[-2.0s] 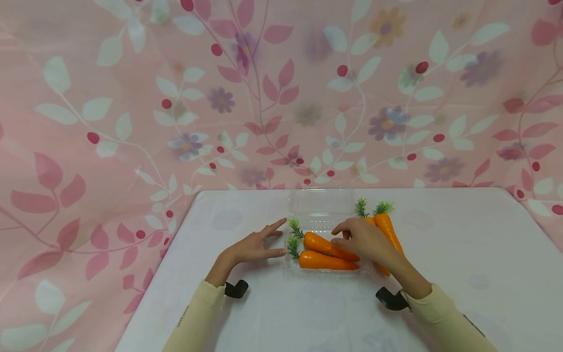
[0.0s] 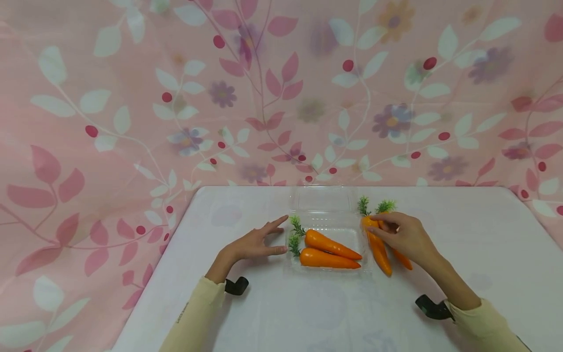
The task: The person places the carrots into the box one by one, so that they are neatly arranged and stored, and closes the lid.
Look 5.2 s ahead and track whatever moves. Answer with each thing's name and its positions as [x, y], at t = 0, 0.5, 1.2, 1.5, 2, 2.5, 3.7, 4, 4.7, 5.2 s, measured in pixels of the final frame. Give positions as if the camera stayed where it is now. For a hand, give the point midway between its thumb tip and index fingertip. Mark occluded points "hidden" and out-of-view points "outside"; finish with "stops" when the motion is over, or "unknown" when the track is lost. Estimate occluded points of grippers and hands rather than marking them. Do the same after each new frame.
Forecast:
orange toy carrot: [396, 244] [396, 244] [396, 244] [396, 244] [396, 244] [396, 241] [397, 239] [399, 239] [403, 237] [403, 233]
right hand: [370, 228] [377, 230] [386, 231] [389, 231] [391, 230] [391, 230] [388, 235] [389, 234] [391, 233] [390, 229]

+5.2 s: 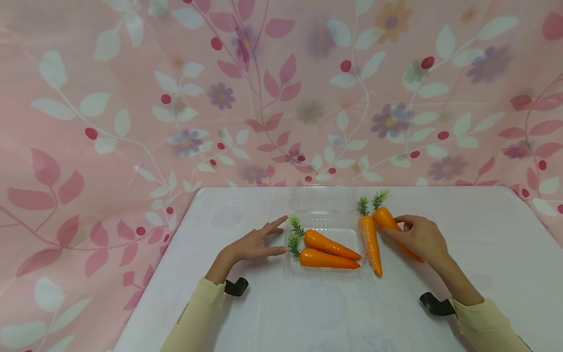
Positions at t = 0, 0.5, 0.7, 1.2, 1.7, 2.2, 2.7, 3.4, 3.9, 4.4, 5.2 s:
orange toy carrot: [395, 233] [391, 230] [388, 228] [383, 223] [376, 221] [365, 219] [357, 218] [342, 220] [337, 221] [333, 228] [330, 233]
right hand: [389, 229] [386, 226] [383, 225] [378, 221] [370, 219] [359, 217] [351, 217] [334, 219] [329, 221] [325, 227] [320, 233]

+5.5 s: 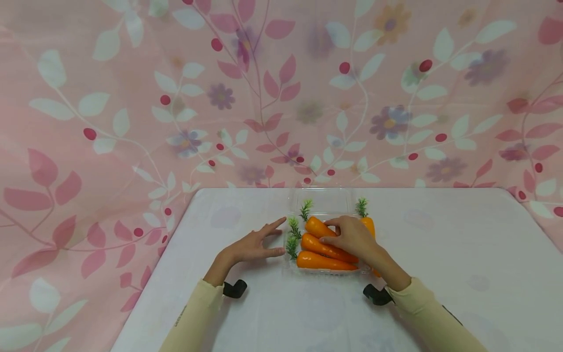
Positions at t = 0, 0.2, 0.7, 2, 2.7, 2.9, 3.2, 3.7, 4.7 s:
orange toy carrot: [369, 232] [369, 232] [369, 232] [369, 232] [369, 232] [369, 232] [369, 232] [369, 232] [369, 245]
right hand: [320, 234] [322, 233] [324, 234] [333, 232] [345, 230] [349, 229] [354, 228] [366, 227] [369, 232]

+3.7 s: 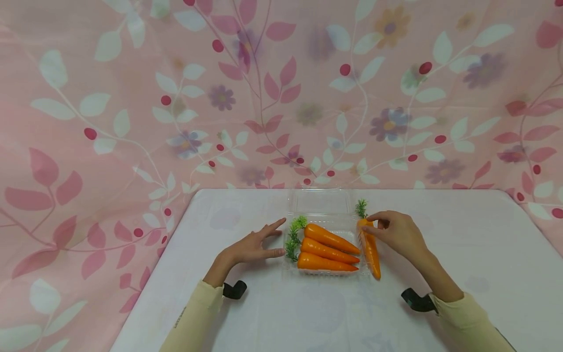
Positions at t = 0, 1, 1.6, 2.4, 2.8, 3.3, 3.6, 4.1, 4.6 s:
orange toy carrot: [369, 247] [369, 246] [375, 244] [385, 242] [390, 240] [391, 235] [389, 233] [381, 231] [373, 230]
right hand: [365, 228] [369, 233] [374, 234] [384, 238] [387, 236] [388, 230] [385, 228] [376, 226] [367, 225]

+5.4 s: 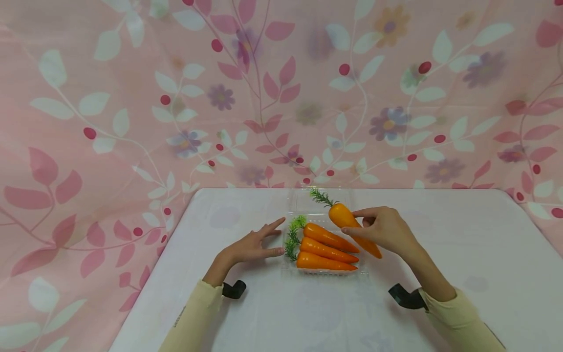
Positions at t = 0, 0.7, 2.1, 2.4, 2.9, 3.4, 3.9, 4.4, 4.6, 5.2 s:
orange toy carrot: [353, 229] [333, 237] [327, 251] stops
right hand: [346, 227] [325, 235] [318, 253] [318, 253] [333, 229] [351, 209] [356, 198] [356, 203] [356, 202] [356, 190]

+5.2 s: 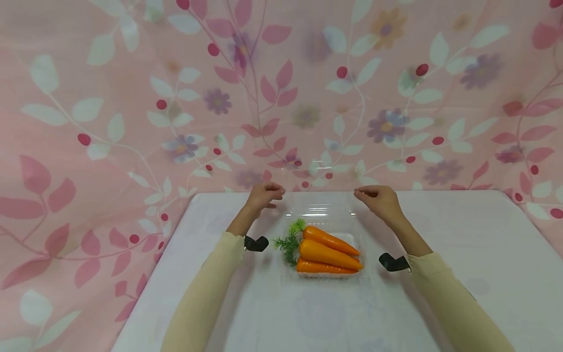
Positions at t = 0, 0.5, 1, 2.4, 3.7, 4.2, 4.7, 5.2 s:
left hand: [282, 191] [281, 194] [280, 216] [282, 256] [284, 272] stops
right hand: [355, 193] [360, 194] [364, 218] [371, 262] [368, 278] [370, 278] [368, 277] [365, 275]

